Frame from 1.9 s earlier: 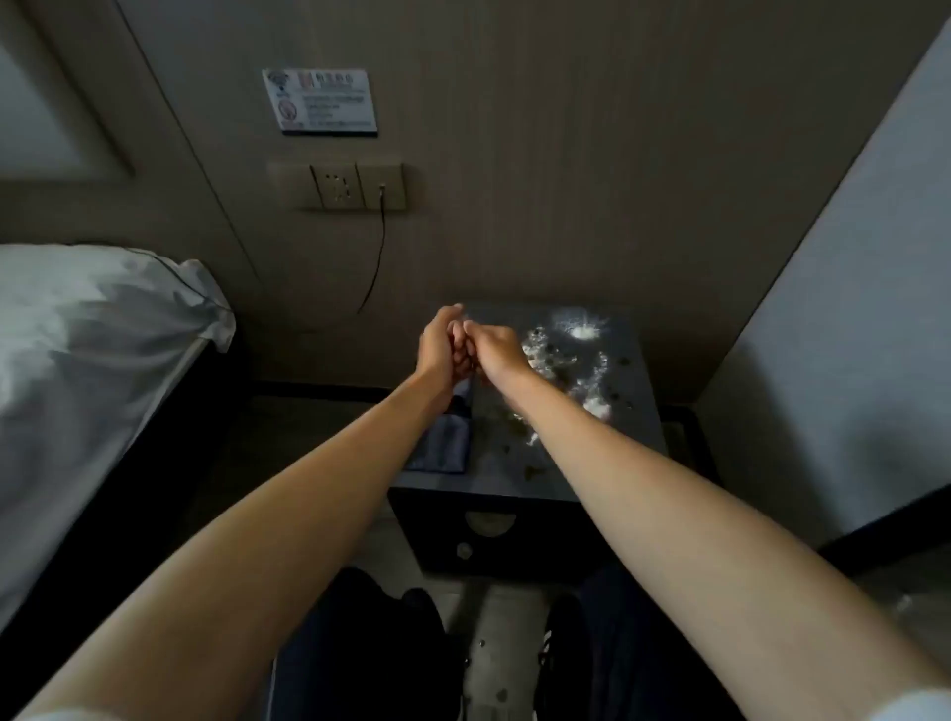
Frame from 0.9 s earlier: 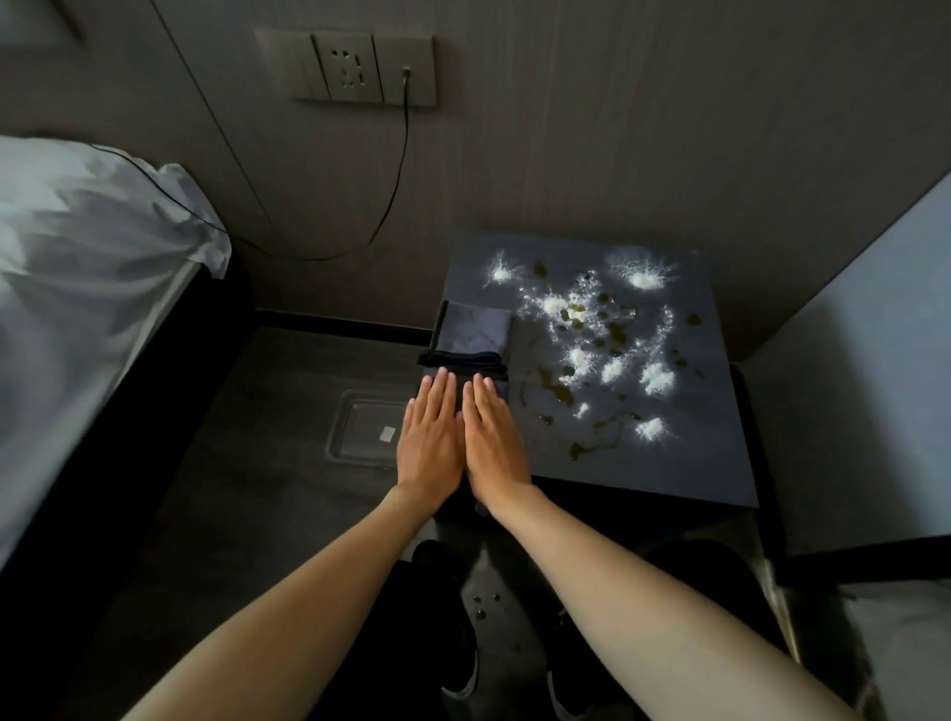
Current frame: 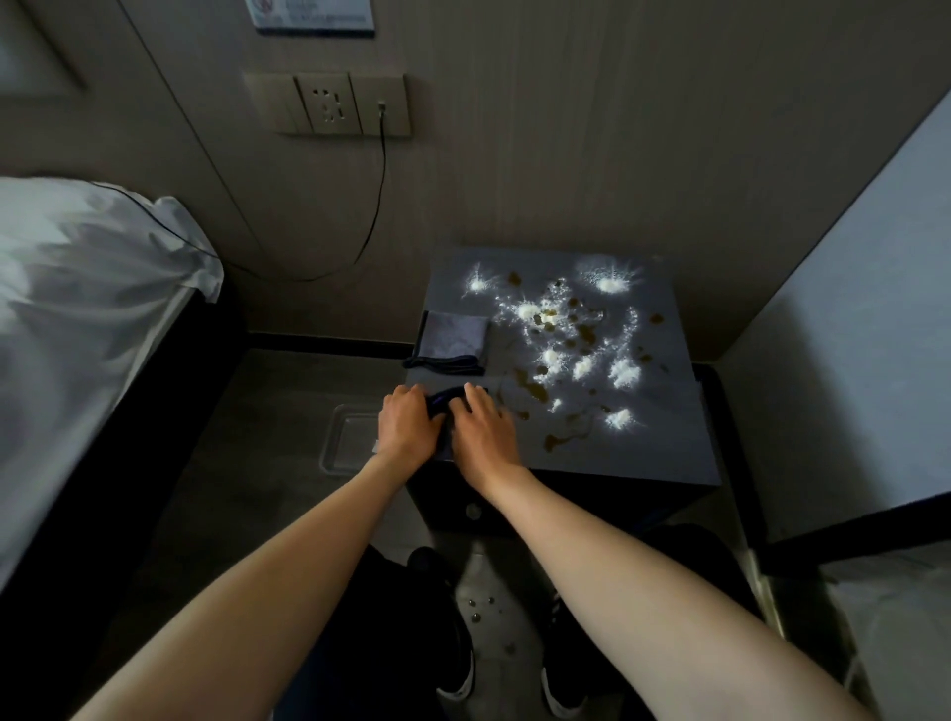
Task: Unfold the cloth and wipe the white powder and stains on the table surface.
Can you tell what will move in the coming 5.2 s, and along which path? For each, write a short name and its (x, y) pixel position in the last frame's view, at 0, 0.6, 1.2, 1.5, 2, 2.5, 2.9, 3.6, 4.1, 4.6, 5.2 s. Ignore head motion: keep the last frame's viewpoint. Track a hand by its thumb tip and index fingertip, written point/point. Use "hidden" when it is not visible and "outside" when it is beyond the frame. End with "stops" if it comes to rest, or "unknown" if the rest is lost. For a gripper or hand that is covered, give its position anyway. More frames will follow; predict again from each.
gray cloth with black trim: (444, 416) (448, 403) (447, 398) (435, 395) (433, 370) (424, 385) (435, 382) (455, 418) (453, 412) (479, 409) (577, 405)
left hand: (438, 412)/(425, 397) (447, 393)/(455, 357) (436, 371)/(436, 366) (423, 358)/(414, 351) (353, 344)/(372, 330) (352, 391)/(389, 368) (373, 407)/(391, 395) (402, 408)/(396, 383) (451, 420)/(433, 386) (472, 417)/(447, 383) (562, 413)/(535, 379)
right hand: (455, 431)/(454, 401) (452, 411)/(455, 375) (444, 395)/(460, 381) (459, 360)/(469, 391) (491, 366)/(511, 354) (486, 365)/(480, 350) (502, 345)/(488, 345) (539, 387)/(515, 376) (456, 421)/(480, 389) (493, 416)/(505, 385) (584, 414)/(591, 382)

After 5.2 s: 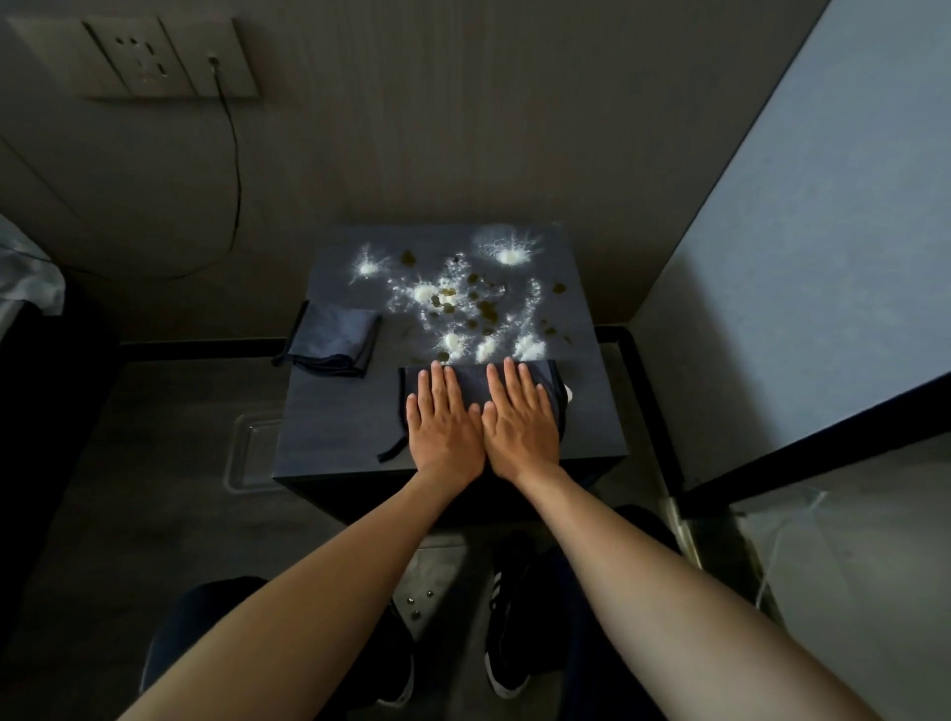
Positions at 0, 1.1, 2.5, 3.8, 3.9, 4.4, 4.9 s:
gray cloth with black trim: (475, 395) (518, 373) (470, 280) (524, 236) (532, 237) (549, 261) (544, 296)
left hand: (470, 402)/(439, 367) (509, 381)/(480, 346) (463, 286)/(435, 258) (522, 240)/(499, 216) (531, 243)/(508, 218) (547, 266)/(527, 238) (542, 304)/(521, 273)
right hand: (492, 400)/(499, 364) (533, 383)/(541, 350) (481, 285)/(491, 257) (536, 238)/(542, 217) (543, 242)/(551, 220) (559, 267)/(570, 245) (553, 304)/(566, 280)

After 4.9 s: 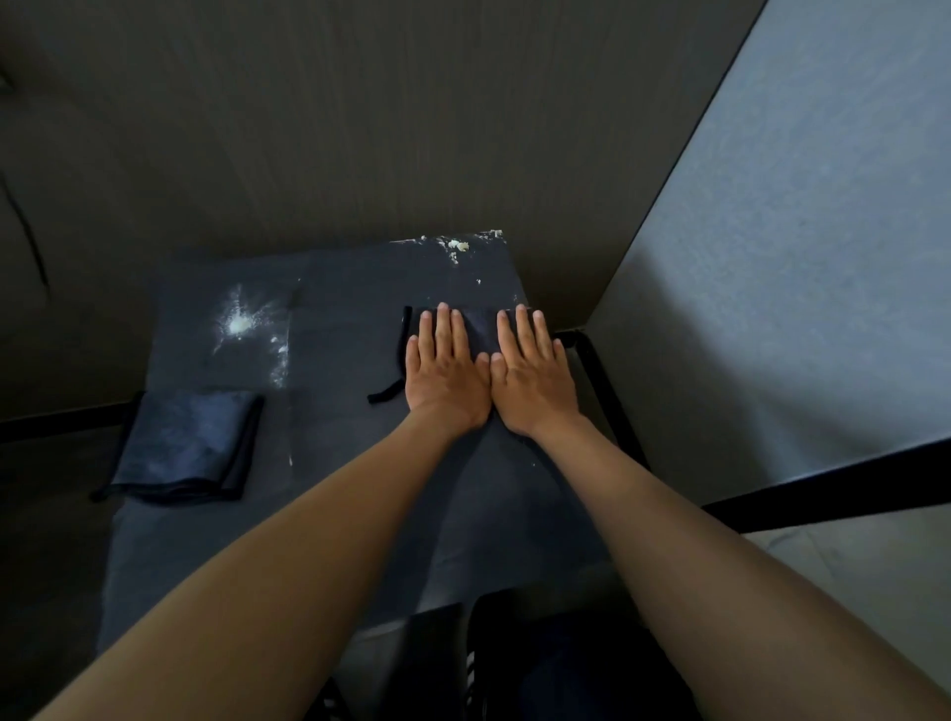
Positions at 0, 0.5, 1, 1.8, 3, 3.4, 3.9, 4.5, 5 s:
gray cloth with black trim: (481, 339) (500, 426) (499, 433) (462, 270) (307, 264) (243, 273) (212, 288) (210, 332) (227, 343)
left hand: (481, 351)/(448, 311) (499, 440)/(461, 392) (495, 446)/(454, 398) (459, 281)/(425, 248) (302, 274)/(274, 243) (240, 284)/(211, 253) (208, 302)/(177, 274) (207, 346)/(177, 320) (220, 367)/(179, 332)
right hand: (495, 351)/(507, 313) (520, 445)/(528, 397) (520, 451)/(529, 398) (477, 279)/(485, 245) (314, 269)/(329, 235) (250, 277)/(267, 240) (217, 294)/(234, 254) (211, 342)/(228, 295) (205, 423)/(224, 349)

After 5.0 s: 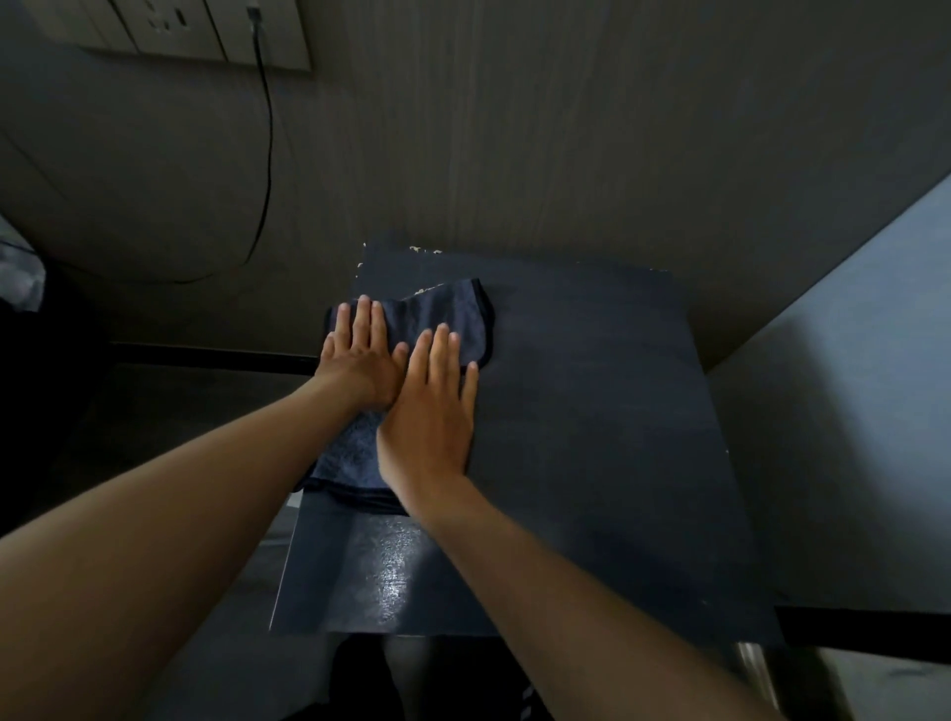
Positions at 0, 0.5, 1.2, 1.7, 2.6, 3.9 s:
gray cloth with black trim: (412, 321) (420, 338) (422, 348) (417, 377) (342, 414) (417, 248)
gray cloth with black trim: (364, 461) (414, 473) (536, 495) stops
left hand: (404, 342)/(373, 303) (405, 357)/(372, 317) (410, 360)/(379, 318) (404, 393)/(383, 342) (335, 432)/(307, 384) (405, 246)/(373, 227)
right hand: (396, 391)/(432, 328) (435, 423)/(461, 368) (476, 362)/(481, 314) (482, 453)/(480, 375) (358, 426)/(390, 370) (428, 246)/(465, 233)

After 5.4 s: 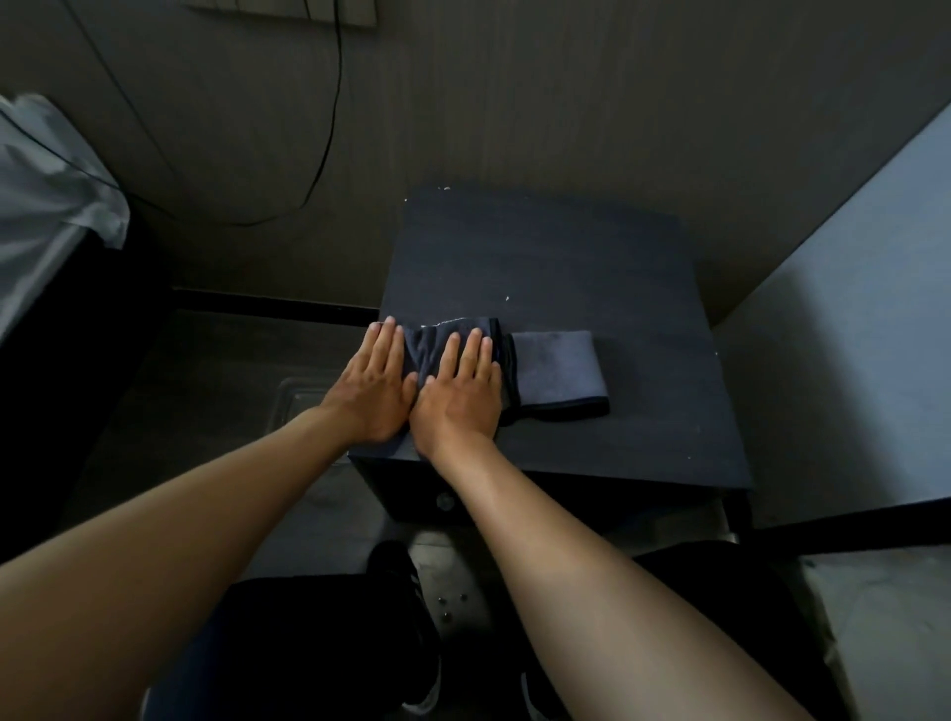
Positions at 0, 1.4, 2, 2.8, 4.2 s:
gray cloth with black trim: (425, 358) (412, 441) (389, 347) (416, 322) (465, 214)
left hand: (412, 372)/(390, 330) (405, 462)/(380, 406) (382, 361)/(369, 376) (398, 333)/(369, 299) (453, 219)/(429, 191)
right hand: (432, 373)/(464, 331) (414, 473)/(446, 422) (395, 357)/(406, 318) (427, 334)/(457, 297) (479, 222)/(504, 198)

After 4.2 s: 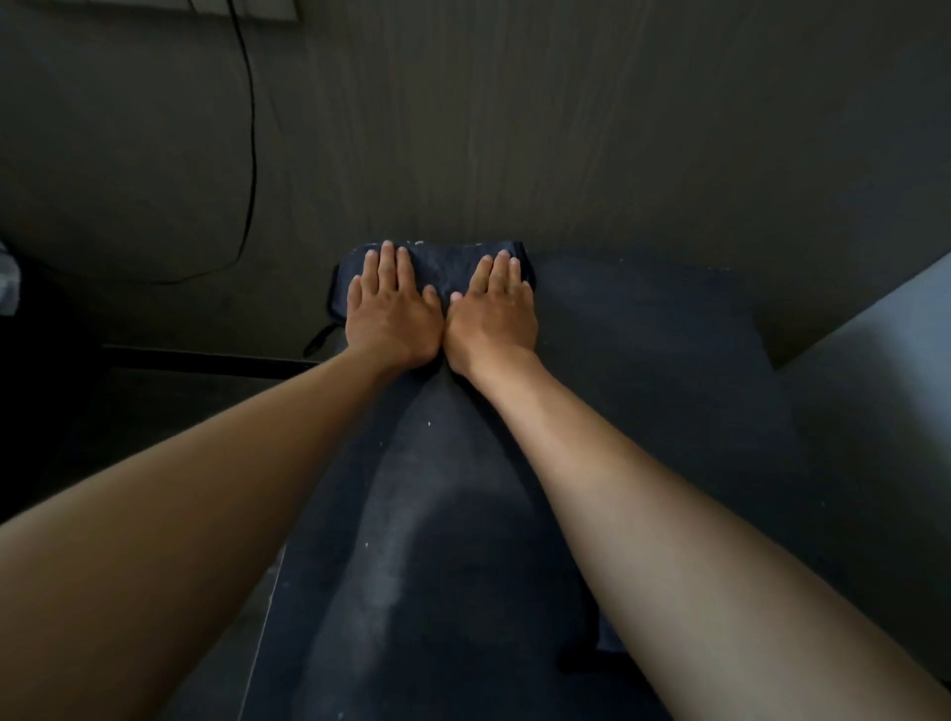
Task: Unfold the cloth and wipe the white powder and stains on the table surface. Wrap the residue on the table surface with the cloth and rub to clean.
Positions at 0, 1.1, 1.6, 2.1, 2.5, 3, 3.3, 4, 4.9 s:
gray cloth with black trim: (443, 278) (547, 256) (664, 266) (715, 280) (765, 256) (814, 259) (838, 257) (787, 274) (749, 281)
left hand: (426, 287)/(393, 247) (538, 248)/(511, 247) (658, 257)/(623, 253) (709, 262)/(685, 269) (760, 282)/(745, 246) (762, 199)/(813, 193) (827, 159)/(904, 183) (700, 165)/(750, 192) (789, 210)/(795, 188)
right hand: (461, 291)/(496, 254) (565, 261)/(577, 247) (685, 272)/(687, 256) (732, 273)/(729, 290) (787, 242)/(778, 247) (924, 153)/(882, 205) (901, 232)/(866, 213) (851, 232)/(850, 238) (794, 251)/(798, 236)

